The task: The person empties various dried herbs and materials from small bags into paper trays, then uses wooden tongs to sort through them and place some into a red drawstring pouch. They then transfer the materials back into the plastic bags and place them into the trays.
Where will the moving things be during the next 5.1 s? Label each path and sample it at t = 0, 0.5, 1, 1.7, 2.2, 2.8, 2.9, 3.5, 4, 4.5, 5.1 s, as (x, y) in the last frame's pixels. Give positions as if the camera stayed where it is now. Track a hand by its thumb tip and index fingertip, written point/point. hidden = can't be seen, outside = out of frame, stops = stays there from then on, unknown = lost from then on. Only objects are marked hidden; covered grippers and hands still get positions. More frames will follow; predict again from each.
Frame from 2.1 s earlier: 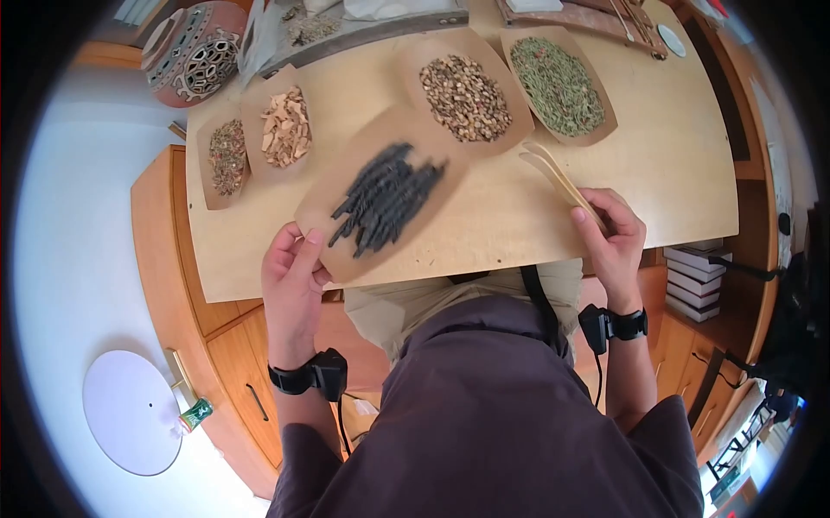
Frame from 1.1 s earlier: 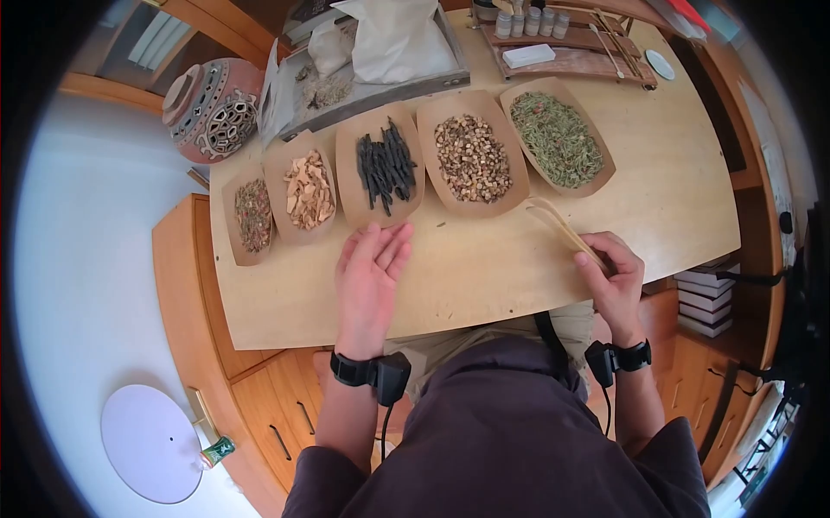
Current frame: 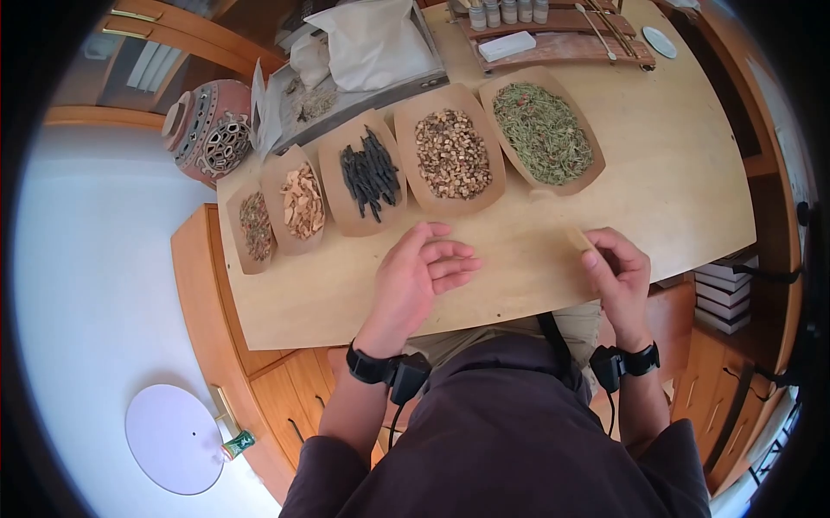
paper tray of mixed herbs and petals: (254, 227) (254, 227) (254, 227) (251, 229) (235, 296) (431, 287) (436, 278) (428, 271) stops
wooden tongs: (575, 236) (563, 153) (558, 162) (532, 214) (520, 252) (524, 282) (522, 288) (455, 265) (446, 293) (504, 283) (493, 280)
left hand: (418, 225)/(449, 231) (307, 262)/(338, 260) (310, 245)/(327, 247) (261, 260)/(276, 259) (241, 345)/(256, 344) (379, 316)/(386, 321) (385, 307)/(388, 309) (401, 314)/(368, 258) stops
right hand: (586, 252)/(583, 240) (575, 189)/(567, 179) (570, 205)/(563, 189) (545, 253)/(544, 237) (530, 277)/(527, 263) (544, 301)/(543, 281) (545, 305)/(543, 286) (479, 275)/(471, 262) (475, 304)/(466, 290) (536, 295)/(527, 278) (524, 295)/(516, 276)

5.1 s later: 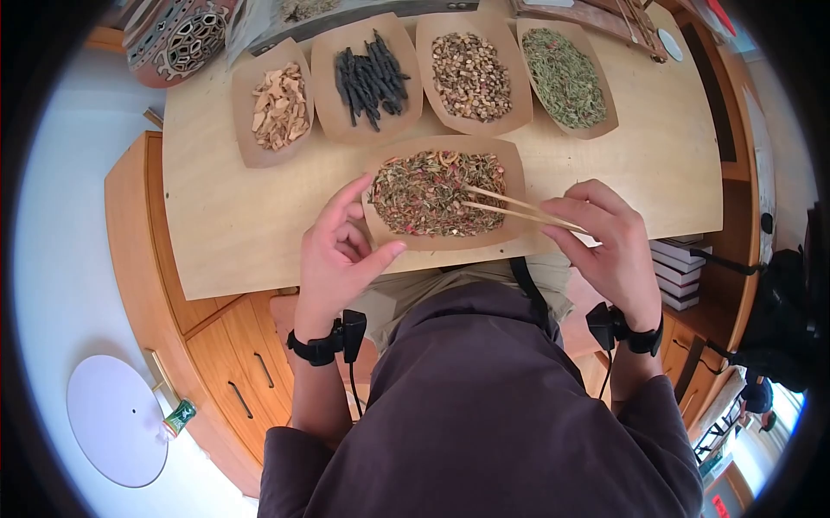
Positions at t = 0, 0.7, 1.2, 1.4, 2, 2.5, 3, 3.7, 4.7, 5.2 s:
paper tray of mixed herbs and petals: (441, 194) (441, 195) (434, 195) (434, 195) (434, 195) (441, 194) (467, 308) (563, 478) (424, 213) (421, 211)
wooden tongs: (521, 208) (507, 177) (445, 182) (426, 188) (455, 205) (522, 182) (602, 151) (609, 159) (527, 211) (456, 202)
left hand: (395, 249)/(365, 178) (396, 248)/(362, 176) (398, 250)/(358, 176) (399, 251)/(358, 176) (396, 252)/(355, 176) (377, 222)/(362, 182) (339, 342)/(311, 263) (309, 491)/(288, 457) (356, 236)/(341, 195) (364, 239)/(340, 192)
right hand: (554, 228)/(551, 206) (543, 196)/(539, 175) (483, 195)/(471, 173) (470, 201)/(461, 182) (492, 220)/(482, 200) (549, 205)/(550, 188) (620, 192)/(618, 179) (623, 199)/(624, 183) (550, 228)/(554, 211) (484, 219)/(483, 203)

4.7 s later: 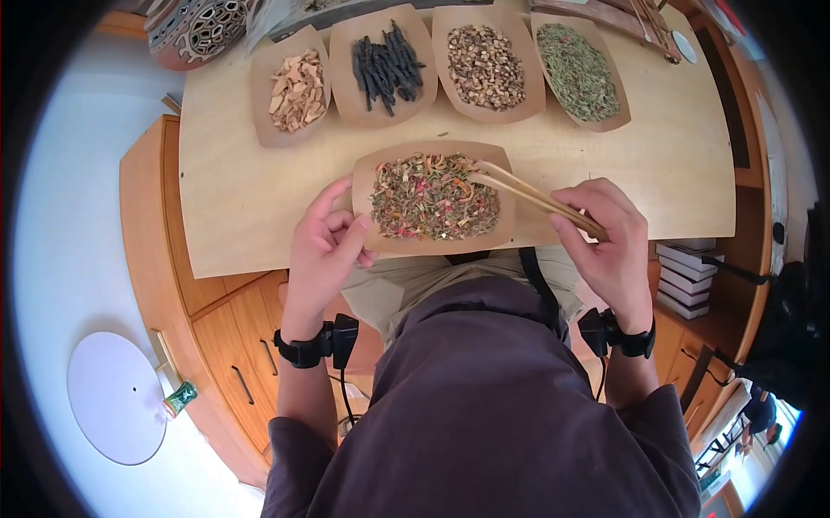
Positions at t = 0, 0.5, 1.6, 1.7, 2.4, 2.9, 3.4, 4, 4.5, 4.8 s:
paper tray of mixed herbs and petals: (434, 197) (432, 194) (436, 193) (436, 194) (438, 192) (438, 192) (437, 191) (441, 194) (318, 167) (204, 127)
wooden tongs: (537, 197) (466, 183) (528, 199) (533, 194) (530, 182) (515, 176) (534, 199) (559, 177) (583, 181) (578, 180)
left hand: (366, 217)/(354, 177) (374, 220)/(353, 174) (374, 221)/(355, 180) (374, 219)/(355, 182) (374, 220)/(358, 185) (375, 220)/(358, 185) (373, 217)/(358, 186) (358, 205)/(368, 206) (248, 215)/(259, 208) (181, 199)/(189, 196)
right hand: (560, 215)/(564, 198) (493, 201)/(493, 185) (557, 219)/(556, 197) (562, 216)/(561, 194) (562, 202)/(561, 183) (548, 195)/(541, 173) (564, 217)/(563, 195) (572, 202)/(574, 186) (588, 201)/(589, 185) (587, 203)/(589, 185)

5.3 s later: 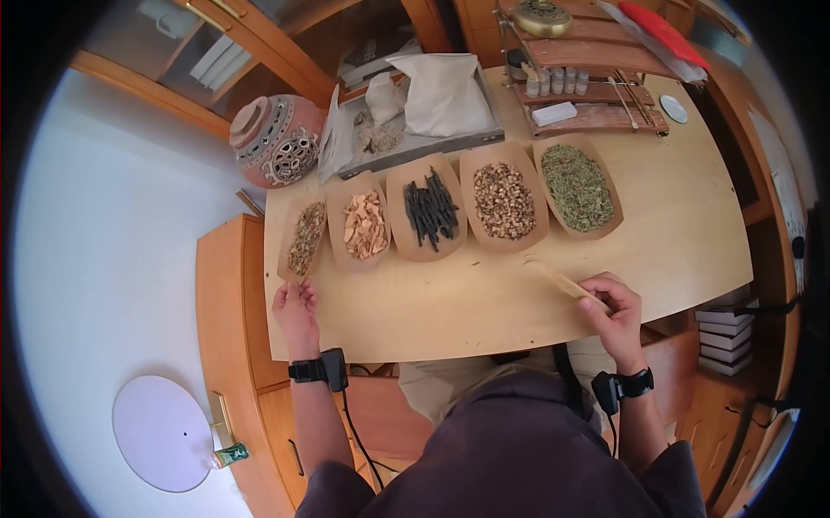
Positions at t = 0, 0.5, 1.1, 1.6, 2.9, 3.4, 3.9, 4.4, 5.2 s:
paper tray of green dried leaves: (577, 188) (577, 188) (577, 188) (583, 194) (474, 422) (534, 486) (532, 461) (508, 386) (536, 313)
wooden tongs: (568, 285) (565, 283) (659, 217) (639, 203) (615, 244) stops
left hand: (290, 281)/(295, 282) (314, 291)/(319, 290) (420, 314)/(416, 308) (412, 317)/(412, 319) (330, 424)/(393, 335) (363, 382)/(344, 433) (351, 404)/(421, 431) (407, 377)/(429, 328) (438, 306)/(469, 286)
right hand: (579, 301)/(580, 288) (578, 301)/(579, 290) (648, 232)/(648, 227) (627, 215)/(622, 228) (607, 271)/(598, 274) (609, 276)/(600, 279) (609, 278)/(601, 279) (609, 278)/(601, 279) (606, 282)/(598, 285)

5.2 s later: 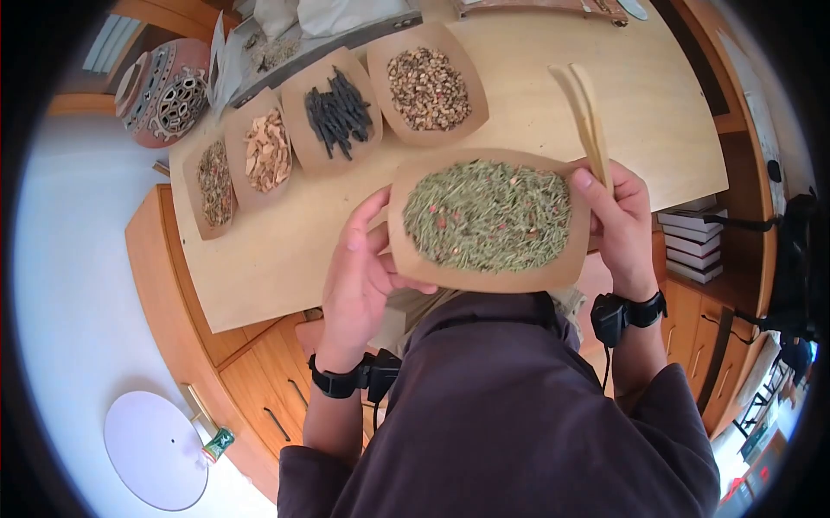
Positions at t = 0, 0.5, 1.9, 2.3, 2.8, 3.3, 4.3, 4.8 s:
paper tray of green dried leaves: (488, 218) (557, 86) (520, 71) stops
wooden tongs: (590, 127) (633, 97) (610, 121) (598, 128) (619, 140) (719, 120) hidden (764, 151)
left hand: (353, 227)/(393, 194) (340, 226)/(342, 217) (344, 226)/(345, 230) (341, 226)/(344, 230) (344, 229)/(347, 234) (348, 229)/(350, 235) (349, 230)/(349, 235) (403, 249)/(374, 205)
right hand: (577, 172)/(565, 176) (620, 123)/(611, 123) (609, 153)/(622, 133) (602, 155)/(618, 133) (618, 155)/(630, 136) (675, 118)/(676, 99) unknown

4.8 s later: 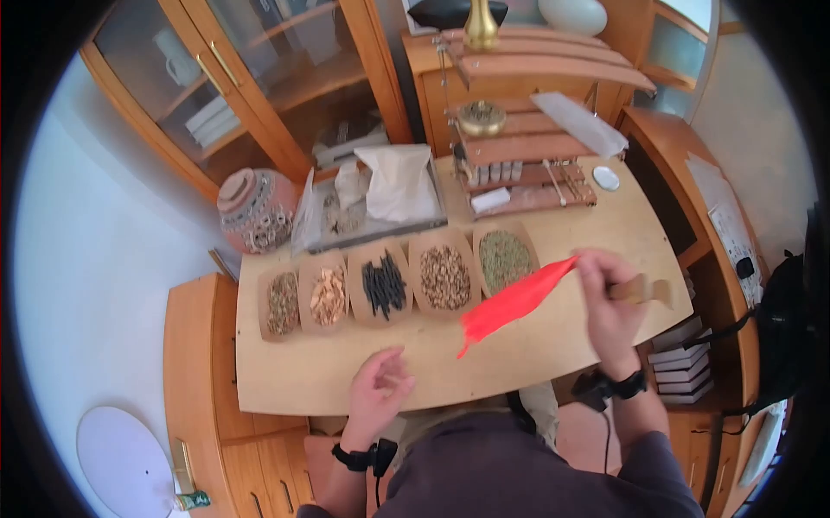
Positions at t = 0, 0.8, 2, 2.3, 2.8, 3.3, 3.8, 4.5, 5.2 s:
wooden tongs: (635, 291) (475, 348) (451, 343) (454, 339) (452, 342) (447, 362) (463, 390) (356, 341) (338, 307)
red drawstring pouch: (516, 300) (413, 374) (428, 377) (428, 374) (427, 375) (428, 403) (438, 441) (373, 406) (308, 404)
left hand: (414, 381)/(400, 351) (403, 383)/(397, 374) (412, 392)/(404, 363) (412, 395)/(405, 369) (409, 397)/(407, 376) (407, 420)/(402, 402) (443, 458)/(428, 418) (401, 429)/(367, 372) (327, 411)/(309, 382)
right hand: (579, 261)/(577, 255) (453, 371)/(451, 357) (445, 382)/(427, 360) (442, 376)/(431, 358) (440, 381)/(432, 362) (440, 402)/(430, 382) (455, 435)/(438, 418) (367, 382)/(355, 366) (329, 329)/(335, 348)

